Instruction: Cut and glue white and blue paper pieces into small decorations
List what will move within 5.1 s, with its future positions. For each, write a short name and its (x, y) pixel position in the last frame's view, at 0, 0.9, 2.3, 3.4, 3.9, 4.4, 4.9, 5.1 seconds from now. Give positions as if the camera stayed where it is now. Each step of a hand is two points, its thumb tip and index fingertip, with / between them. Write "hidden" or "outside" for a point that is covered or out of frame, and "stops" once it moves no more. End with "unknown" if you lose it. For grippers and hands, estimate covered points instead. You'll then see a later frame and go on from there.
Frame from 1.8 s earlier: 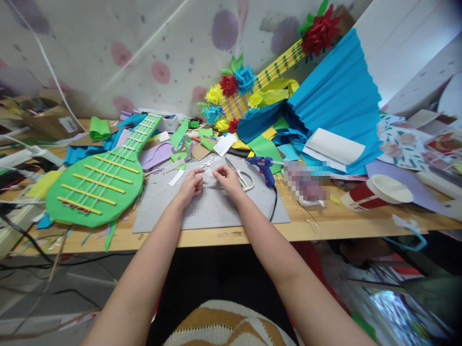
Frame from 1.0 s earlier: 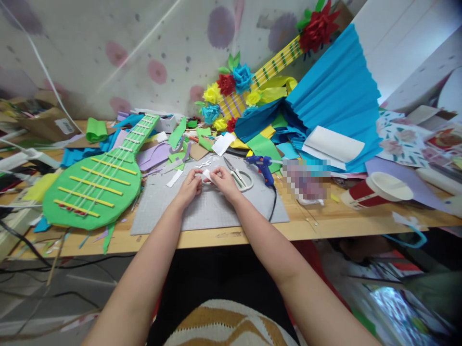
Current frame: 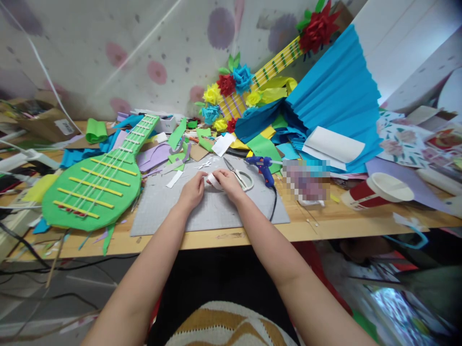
left hand: (203, 180)/(208, 176) (206, 183)/(213, 178) (210, 178)/(208, 169) (209, 181)/(204, 168) (210, 179)/(201, 169) (208, 181)/(202, 170) (208, 170)/(207, 166) (211, 178)/(209, 168)

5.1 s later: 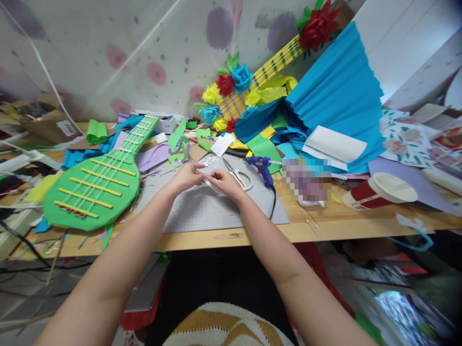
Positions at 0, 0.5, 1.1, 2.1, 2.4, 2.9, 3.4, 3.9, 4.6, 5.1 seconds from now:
small white paper strip: (209, 182) (206, 180) (206, 180) (206, 170) (214, 165) (212, 168) (217, 171) stops
left hand: (209, 178)/(208, 168) (206, 177)/(203, 167) (208, 174)/(195, 164) (208, 163)/(191, 161) (211, 168)/(198, 171) (209, 172)/(200, 168) (211, 174)/(203, 169) (212, 174)/(204, 170) (212, 173)/(198, 171) (215, 173)/(199, 171)
right hand: (207, 177)/(208, 181) (206, 180)/(209, 182) (206, 176)/(209, 181) (210, 172)/(217, 164) (209, 174)/(217, 166) (208, 175)/(220, 165) (219, 166)/(226, 160) (215, 167)/(221, 165) stops

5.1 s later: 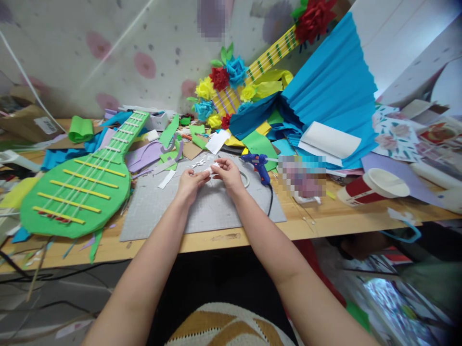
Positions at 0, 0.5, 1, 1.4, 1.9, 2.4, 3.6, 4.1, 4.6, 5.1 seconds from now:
small white paper strip: (214, 169) (210, 166) (210, 167) (208, 165) (210, 168) (212, 169) (222, 160) (219, 161) (211, 158) (206, 160)
left hand: (210, 172)/(194, 170) (207, 169)/(192, 171) (207, 168)/(199, 170) (208, 171)/(203, 166) (209, 170)/(205, 165) (210, 169)/(198, 168) (224, 160)/(211, 159) (218, 159)/(214, 159) (212, 158)/(203, 156) (206, 160)/(192, 159)
right hand: (212, 166)/(216, 162) (206, 173)/(212, 161) (205, 175)/(213, 161) (206, 172)/(215, 161) (210, 166)/(221, 160) (211, 166)/(219, 160) (218, 166)/(228, 155) (217, 166)/(229, 156) (212, 156)/(220, 148) (205, 158)/(215, 151)

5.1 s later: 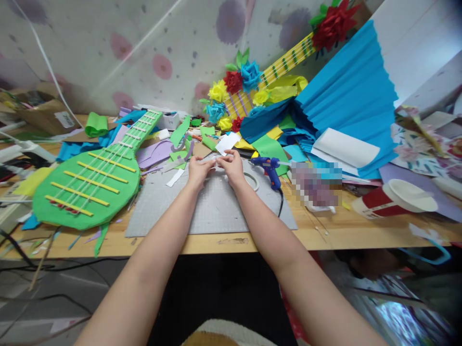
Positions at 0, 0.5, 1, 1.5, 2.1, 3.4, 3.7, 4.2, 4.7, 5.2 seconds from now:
white-handled scissors: (250, 180) (250, 180) (250, 180) (250, 180) (250, 180) (250, 180) (239, 174) (236, 164) (228, 173) (228, 174)
right hand: (215, 158)/(225, 152) (216, 161)/(224, 153) (216, 162)/(223, 152) (212, 167)/(219, 155) (214, 167)/(221, 158) (222, 166)/(224, 157) (242, 182)/(248, 177) (234, 175)/(238, 169) (224, 184)/(233, 178) (222, 184)/(233, 179)

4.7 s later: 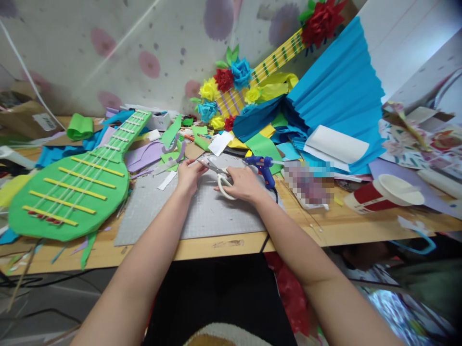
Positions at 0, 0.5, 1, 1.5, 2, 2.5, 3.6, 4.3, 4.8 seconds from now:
white-handled scissors: (221, 175) (221, 176) (225, 173) (230, 178) (233, 182) stops
blue hot glue gun: (263, 166) (263, 166) (263, 166) (263, 166) (261, 163) (234, 156) (230, 164) stops
right hand: (218, 186)/(227, 179) (216, 186)/(227, 180) (223, 178)/(232, 178) (234, 183)/(239, 179) (253, 171)/(259, 172) (229, 163)/(232, 167) (225, 170)/(227, 171) stops

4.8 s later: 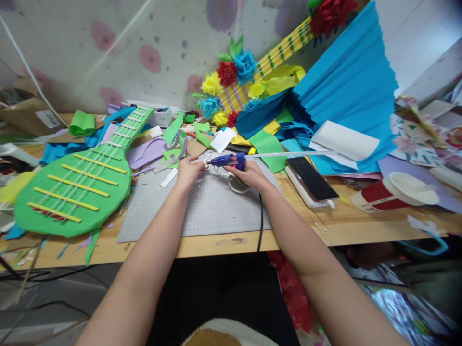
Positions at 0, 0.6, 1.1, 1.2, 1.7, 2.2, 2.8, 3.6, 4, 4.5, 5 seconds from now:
small white paper strip: (206, 164) (207, 164) (206, 163) (206, 163) (207, 163) (211, 164) (219, 165) (220, 164) (221, 166) (219, 167) (211, 163)
blue hot glue gun: (232, 161) (231, 160) (232, 161) (232, 162) (259, 156) stops
left hand: (208, 163)/(201, 156) (208, 164)/(202, 157) (207, 162)/(200, 156) (206, 162)/(199, 156) (208, 162)/(204, 159) (213, 163)/(207, 160) (220, 163)/(211, 159) (220, 162)/(211, 159) (221, 162)/(211, 159) (220, 161)/(206, 161) (209, 158)/(200, 159)
right hand: (226, 168)/(227, 166) (226, 167)/(229, 167) (227, 168)/(228, 167) (227, 169)/(229, 169) (251, 161)/(254, 165) (250, 178)/(262, 178) (221, 173)/(222, 175) (221, 170)/(221, 174) (221, 170)/(220, 175) (220, 172)/(220, 174) (222, 176)/(222, 178)

